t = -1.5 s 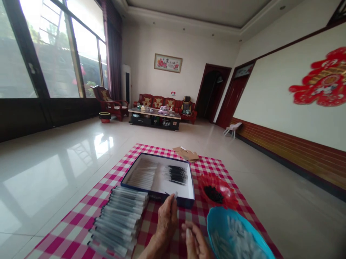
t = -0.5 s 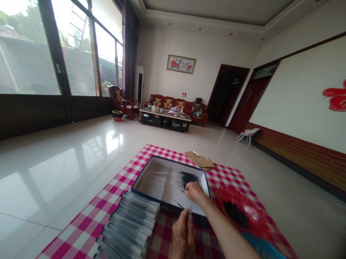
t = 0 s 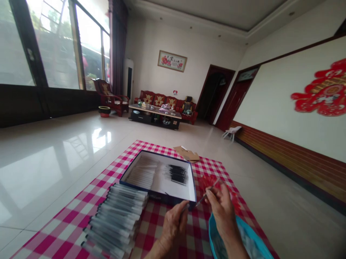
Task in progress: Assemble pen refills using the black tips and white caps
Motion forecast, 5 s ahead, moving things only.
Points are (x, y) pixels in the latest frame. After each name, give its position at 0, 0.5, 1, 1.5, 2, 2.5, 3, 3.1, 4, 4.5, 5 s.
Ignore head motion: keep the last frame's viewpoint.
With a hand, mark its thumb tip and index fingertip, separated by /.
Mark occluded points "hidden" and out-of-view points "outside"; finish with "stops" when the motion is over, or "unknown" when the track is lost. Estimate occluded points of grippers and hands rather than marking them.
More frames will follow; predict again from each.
translucent pen barrel: (187, 207) (190, 215) (185, 207) (191, 212) (194, 215) (195, 216) (192, 218) (192, 218) (194, 220) stops
black ink refill: (206, 195) (207, 201) (189, 207) hidden hidden hidden hidden hidden hidden hidden hidden
white pen cap: hidden hidden hidden hidden (213, 217) (205, 212) (199, 214) stops
left hand: (185, 211)/(189, 202) (188, 217)/(194, 210) (185, 211)/(188, 206) (190, 216)/(193, 211) (191, 217)/(195, 212) (192, 220)/(197, 214) (192, 221)/(197, 221) (193, 221)/(198, 222) (193, 221)/(196, 227) (194, 222)/(196, 228) (194, 222)/(196, 225)
right hand: (208, 188)/(215, 179) (208, 201)/(219, 189) (194, 209)/(188, 199) (224, 235)/(222, 245) (215, 219)/(212, 219) (208, 212)/(207, 207) (203, 214)/(201, 209) stops

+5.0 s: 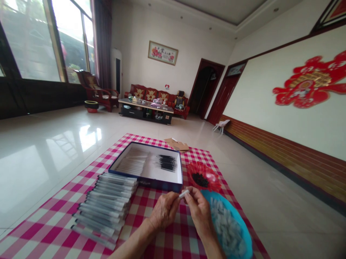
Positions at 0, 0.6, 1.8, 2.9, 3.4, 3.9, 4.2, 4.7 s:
left hand: (178, 199)/(181, 202) (178, 199)/(181, 199) (176, 199)/(180, 199) (176, 198)/(181, 190) (176, 198)/(181, 192) (177, 195)/(180, 197) (178, 197)/(181, 197) (178, 198)/(182, 199)
right hand: (188, 191)/(187, 189) (205, 189)/(202, 187) (195, 174)/(195, 173) (184, 191)/(183, 187) (182, 192)/(181, 189) (184, 193)/(182, 192) (185, 195)/(182, 194) (185, 191)/(185, 201)

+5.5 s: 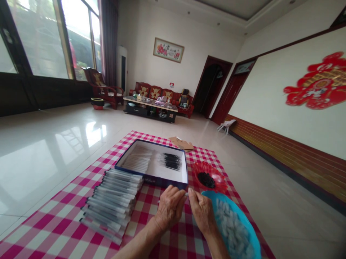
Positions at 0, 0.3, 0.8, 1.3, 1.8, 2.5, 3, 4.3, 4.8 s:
translucent pen barrel: (185, 195) (184, 197) (185, 196) (185, 193) (188, 184) (173, 185) (180, 199) (187, 201) (188, 206)
black pen tip: hidden hidden (190, 194) hidden hidden hidden (172, 217) hidden hidden
white pen cap: hidden hidden hidden hidden hidden hidden hidden (200, 192) (197, 202)
left hand: (184, 197)/(186, 201) (184, 198)/(187, 200) (184, 197)/(187, 198) (185, 198)/(187, 201) (187, 201)/(191, 195) (177, 181)/(178, 180) (186, 196)/(188, 195) (191, 201)/(193, 196) (193, 209)/(197, 206)
right hand: (190, 189)/(190, 203) (191, 192)/(189, 200) (193, 190)/(189, 196) (191, 189)/(190, 200) (202, 185)/(199, 194) (178, 201)/(179, 218) (219, 204)/(215, 199) (201, 194)/(197, 188) (200, 204)/(195, 199)

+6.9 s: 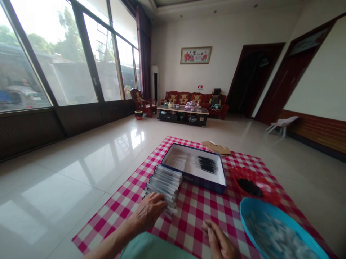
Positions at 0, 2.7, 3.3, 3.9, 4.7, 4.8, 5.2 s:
translucent pen barrel: hidden (206, 184) (204, 182) (209, 185) (219, 198) (219, 197) (217, 193)
black ink refill: hidden hidden hidden (219, 163) (235, 188) (232, 187) (222, 187)
left hand: (165, 208)/(168, 209) (208, 181)/(210, 185) (206, 178)/(209, 185) (210, 183)/(214, 186) (223, 198)/(227, 197) (222, 198)/(226, 196) (220, 194)/(222, 191)
right hand: (209, 231)/(206, 222) (219, 198)/(215, 194) (205, 169)/(205, 170) (218, 161)/(218, 160) (234, 188)/(234, 185) (230, 189)/(230, 187) (225, 189)/(224, 184)

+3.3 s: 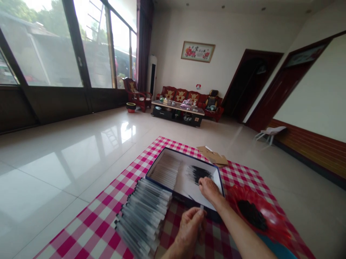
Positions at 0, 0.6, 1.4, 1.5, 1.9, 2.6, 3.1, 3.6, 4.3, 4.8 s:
translucent pen barrel: (201, 212) (207, 217) (219, 241) (220, 239) (217, 232) (220, 235) (219, 235) (224, 241) (223, 243) (221, 244)
black ink refill: hidden (222, 186) (243, 229) (240, 228) (227, 228) hidden hidden hidden hidden hidden
black pen tip: hidden hidden hidden hidden hidden hidden (251, 209) (235, 240) (233, 244) (231, 245)
left hand: (203, 209)/(206, 215) (209, 217)/(213, 217) (226, 245)/(229, 237) (225, 244)/(228, 235) (222, 238)/(223, 227) (222, 238)/(224, 231) (224, 238)/(225, 231) (228, 247)/(230, 242) (229, 250)/(232, 243) (225, 249)/(231, 241)
right hand: (199, 184)/(199, 186) (220, 184)/(221, 181) (243, 231)/(241, 223) (237, 232)/(235, 226) (232, 233)/(228, 220) (244, 206)/(246, 207) (253, 211)/(249, 208) (240, 244)/(234, 234) (238, 246)/(232, 239) (233, 245)/(227, 241)

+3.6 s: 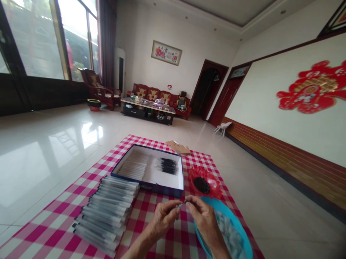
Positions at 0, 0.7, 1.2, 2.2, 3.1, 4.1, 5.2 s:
translucent pen barrel: (178, 206) (177, 208) (177, 209) (178, 209) (176, 209) (175, 209) (170, 216)
left hand: (180, 209)/(183, 206) (180, 210)/(184, 206) (179, 212)/(184, 205) (178, 209)/(179, 211) (178, 209)/(180, 211) (178, 210)/(181, 211) (169, 213)/(171, 209)
right hand: (187, 203)/(185, 199) (186, 205)/(183, 203) (184, 206)/(180, 205) (184, 205)/(184, 211) (183, 203)/(182, 211) (184, 209)/(181, 206) (190, 231)/(183, 245)

